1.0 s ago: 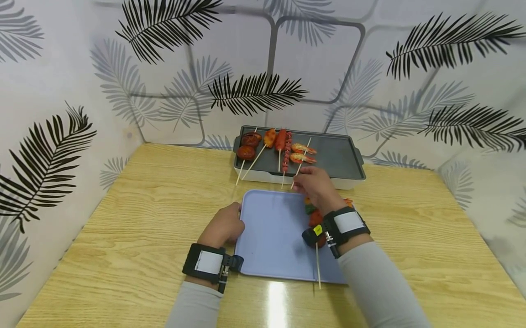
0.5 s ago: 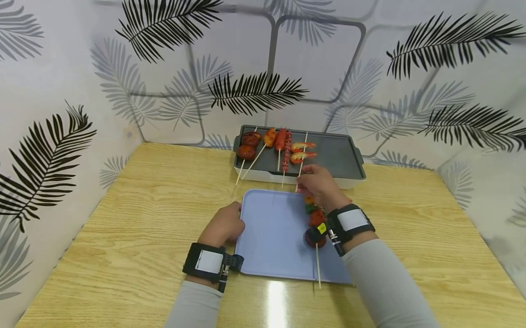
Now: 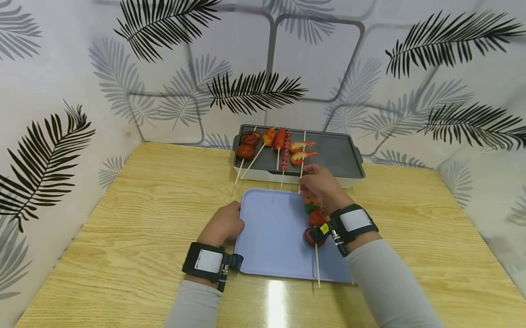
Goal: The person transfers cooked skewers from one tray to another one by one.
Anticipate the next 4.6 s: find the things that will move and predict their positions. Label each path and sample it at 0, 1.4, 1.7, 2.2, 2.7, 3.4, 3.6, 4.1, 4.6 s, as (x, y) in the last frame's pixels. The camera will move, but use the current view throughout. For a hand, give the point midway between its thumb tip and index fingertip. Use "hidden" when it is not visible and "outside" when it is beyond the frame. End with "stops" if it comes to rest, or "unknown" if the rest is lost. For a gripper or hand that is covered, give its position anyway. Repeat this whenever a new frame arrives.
shrimp skewer: (302, 156) (311, 172) (311, 180) (313, 189) (309, 204) (307, 216) (306, 218) (304, 220) (299, 221)
right hand: (299, 174) (310, 195) (309, 203) (312, 214) (310, 229) (311, 241) (310, 241) (309, 241) (318, 233)

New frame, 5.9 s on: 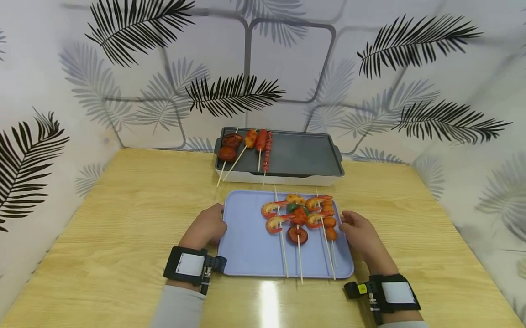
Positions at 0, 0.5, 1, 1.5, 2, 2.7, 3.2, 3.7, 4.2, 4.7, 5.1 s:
skewer of small red meat pieces: (267, 158) (267, 158) (267, 158) (267, 158) (267, 158) (268, 158) (273, 156) (272, 151) (266, 143) (274, 151) (272, 161)
left hand: (228, 213) (227, 214) (260, 194) (275, 189) (281, 172) (264, 176) (263, 183) (265, 183) (265, 175) (266, 183) (264, 194)

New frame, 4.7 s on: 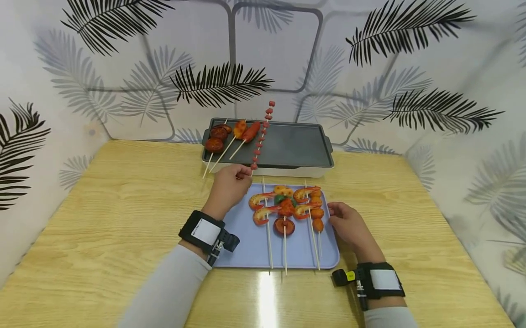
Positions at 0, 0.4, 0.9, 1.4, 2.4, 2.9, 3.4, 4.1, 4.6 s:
skewer of small red meat pieces: (261, 143) (257, 153) (248, 165) (248, 193) (247, 218) stops
left hand: (253, 175) (250, 187) (243, 203) (244, 230) (242, 248) (244, 237) (246, 213) (254, 171) (251, 154)

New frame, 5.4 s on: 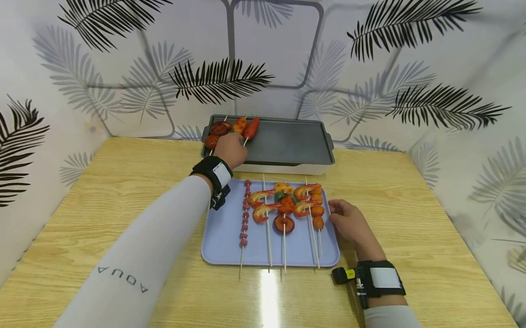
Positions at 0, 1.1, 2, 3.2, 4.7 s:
red sausage skewer: (249, 134) (246, 139) (241, 122) (226, 149) (233, 200)
left hand: (247, 149) (242, 162) (239, 153) (227, 180) (233, 223)

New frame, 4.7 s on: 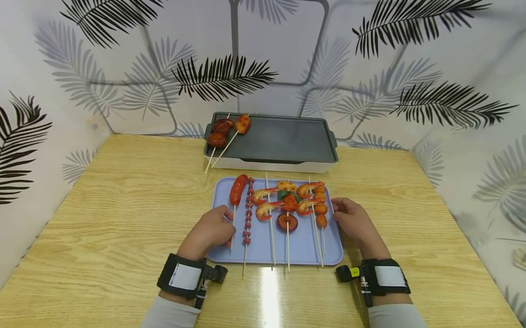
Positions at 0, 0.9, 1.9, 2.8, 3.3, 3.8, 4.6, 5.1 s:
orange chicken wing skewer: (242, 127) (242, 127) (242, 127) (242, 127) (242, 127) (242, 127) (242, 129) (247, 136)
left hand: (236, 222) (245, 226) (247, 220) (244, 183) (242, 169) (242, 161) (237, 156) (235, 166)

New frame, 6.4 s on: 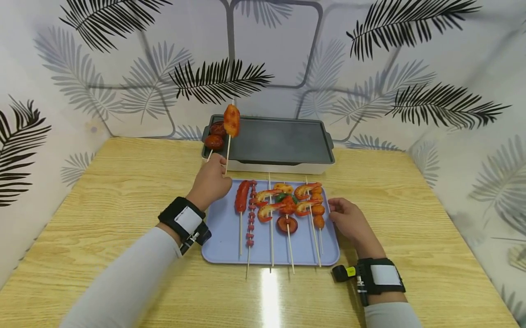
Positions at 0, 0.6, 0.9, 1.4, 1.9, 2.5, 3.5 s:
orange chicken wing skewer: (231, 127) (232, 135) (237, 146) (235, 167) (234, 185) (232, 195) (233, 195)
left hand: (231, 172) (231, 181) (231, 190) (229, 211) (229, 227) (230, 232) (226, 195)

